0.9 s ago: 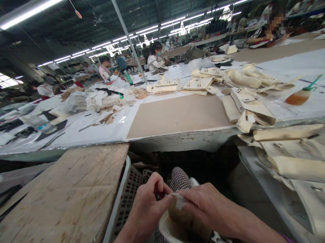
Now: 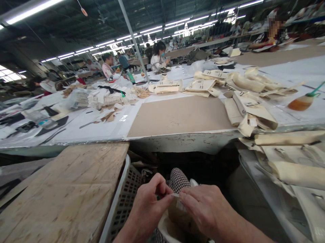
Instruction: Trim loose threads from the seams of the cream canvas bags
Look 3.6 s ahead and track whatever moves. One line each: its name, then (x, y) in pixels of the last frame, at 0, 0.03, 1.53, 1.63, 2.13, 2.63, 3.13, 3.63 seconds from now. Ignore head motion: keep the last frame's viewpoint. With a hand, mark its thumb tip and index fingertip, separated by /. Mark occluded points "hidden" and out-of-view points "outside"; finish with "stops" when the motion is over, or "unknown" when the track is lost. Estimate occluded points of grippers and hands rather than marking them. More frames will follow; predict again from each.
cream canvas bag: (178, 220) (178, 220) (174, 219) (175, 219) (178, 225) (178, 227) (176, 225) (172, 227)
left hand: (170, 196)/(161, 198) (169, 197)/(161, 198) (171, 200)/(172, 198) (172, 199)/(173, 198) (172, 199)/(173, 206) (172, 201)/(168, 210) (173, 200)/(170, 204) (167, 204)/(167, 209)
right hand: (185, 201)/(183, 208) (186, 201)/(184, 209) (185, 199)/(185, 205) (185, 201)/(184, 206) (191, 211)/(185, 210) (181, 204)/(177, 207) (176, 197)/(172, 206) (176, 199)/(175, 211)

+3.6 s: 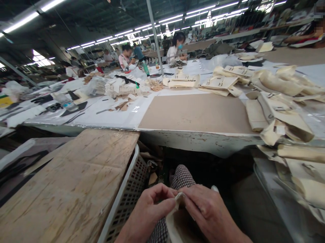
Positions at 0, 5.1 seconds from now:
cream canvas bag: (180, 223) (185, 209)
right hand: (186, 196)/(183, 207) (193, 218)/(186, 193)

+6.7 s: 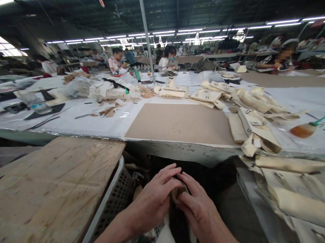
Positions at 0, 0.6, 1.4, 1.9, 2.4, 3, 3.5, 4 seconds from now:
cream canvas bag: (175, 219) (179, 219) (182, 222) (185, 218) (185, 217) (187, 215) (191, 215) (201, 234)
left hand: (166, 198)/(183, 189) (177, 200)/(181, 202) (182, 198)/(182, 200) (177, 193)/(181, 201) (179, 188)/(182, 196) (181, 186)/(184, 194) (184, 185)/(180, 184) (192, 182)/(193, 185)
right hand: (183, 200)/(175, 201) (196, 205)/(186, 202) (197, 204)/(179, 199) (192, 210)/(193, 205) (192, 206)/(197, 202) (193, 205)/(198, 201) (194, 203)/(200, 197) outside/(217, 205)

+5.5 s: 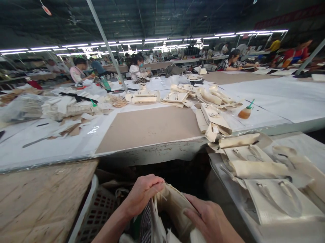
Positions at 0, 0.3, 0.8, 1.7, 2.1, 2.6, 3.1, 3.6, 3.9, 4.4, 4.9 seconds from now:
cream canvas bag: (173, 216) (170, 215) (170, 216) (170, 213) (164, 213) (171, 229) (139, 242) outside (159, 238) (170, 232) (171, 238)
left hand: (163, 183)/(164, 193) (164, 183)/(167, 192) (163, 183)/(165, 194) (167, 184)/(168, 195) (161, 188)/(165, 192) (163, 200)/(155, 178) (129, 228)/(147, 215) (153, 232)/(164, 222) (161, 226)/(166, 208) outside/(166, 210) outside
right hand: (187, 210)/(182, 204) (180, 197)/(179, 197) (178, 190)/(178, 199) (171, 186)/(166, 191) (167, 187)/(162, 194) (164, 186)/(163, 188) (169, 200)/(172, 212) (179, 222)/(171, 210) (180, 213)/(169, 205) (183, 214)/(172, 207) (181, 207)/(174, 208)

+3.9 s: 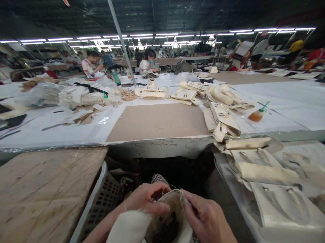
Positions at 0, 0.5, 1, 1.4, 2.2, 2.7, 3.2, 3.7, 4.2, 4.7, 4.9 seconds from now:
cream canvas bag: (165, 221) (176, 218) (177, 222) (174, 225) (165, 237) outside outside (167, 234) (167, 234) outside outside
left hand: (168, 211)/(172, 197) (170, 225)/(174, 198) (152, 237)/(157, 228) (151, 238)/(155, 231) (144, 234)/(148, 228) (144, 226)/(147, 224) (145, 221)/(148, 222) (147, 223)/(151, 221) (149, 222)/(153, 223) outside outside
right hand: (186, 202)/(175, 194) (189, 204)/(178, 196) (187, 197)/(181, 197) (184, 198)/(180, 203) (182, 202)/(181, 210) (182, 207)/(182, 216) (184, 226)/(183, 238) (180, 202)/(182, 210) (180, 195)/(180, 201) (177, 203)/(177, 207) (175, 207)/(175, 211)

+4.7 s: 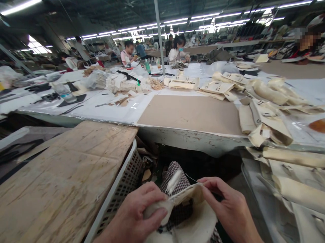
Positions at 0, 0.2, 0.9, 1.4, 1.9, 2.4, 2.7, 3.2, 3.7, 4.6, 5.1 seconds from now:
cream canvas bag: (184, 217) (185, 219) (188, 209) (195, 205) (200, 199) (196, 202) (188, 194) (198, 179) (195, 176) (202, 180) (200, 179)
left hand: (163, 206)/(169, 209) (170, 213)/(168, 209) (179, 193)/(178, 199) (189, 184)/(189, 191) (195, 178)/(193, 187) (198, 182)/(200, 186) (199, 180)/(202, 184) (204, 165)/(205, 168) (202, 161)/(203, 165) (204, 164)/(204, 168) (201, 165)/(204, 167)
right hand: (202, 186)/(200, 190) (199, 189)/(197, 192) (201, 182)/(199, 187) (202, 184)/(199, 187) (203, 185)/(206, 178) (207, 197)/(197, 180) (211, 191)/(201, 182) (217, 176)/(212, 167) (209, 173)/(209, 170) (211, 171)/(209, 175) (211, 171)/(206, 173)

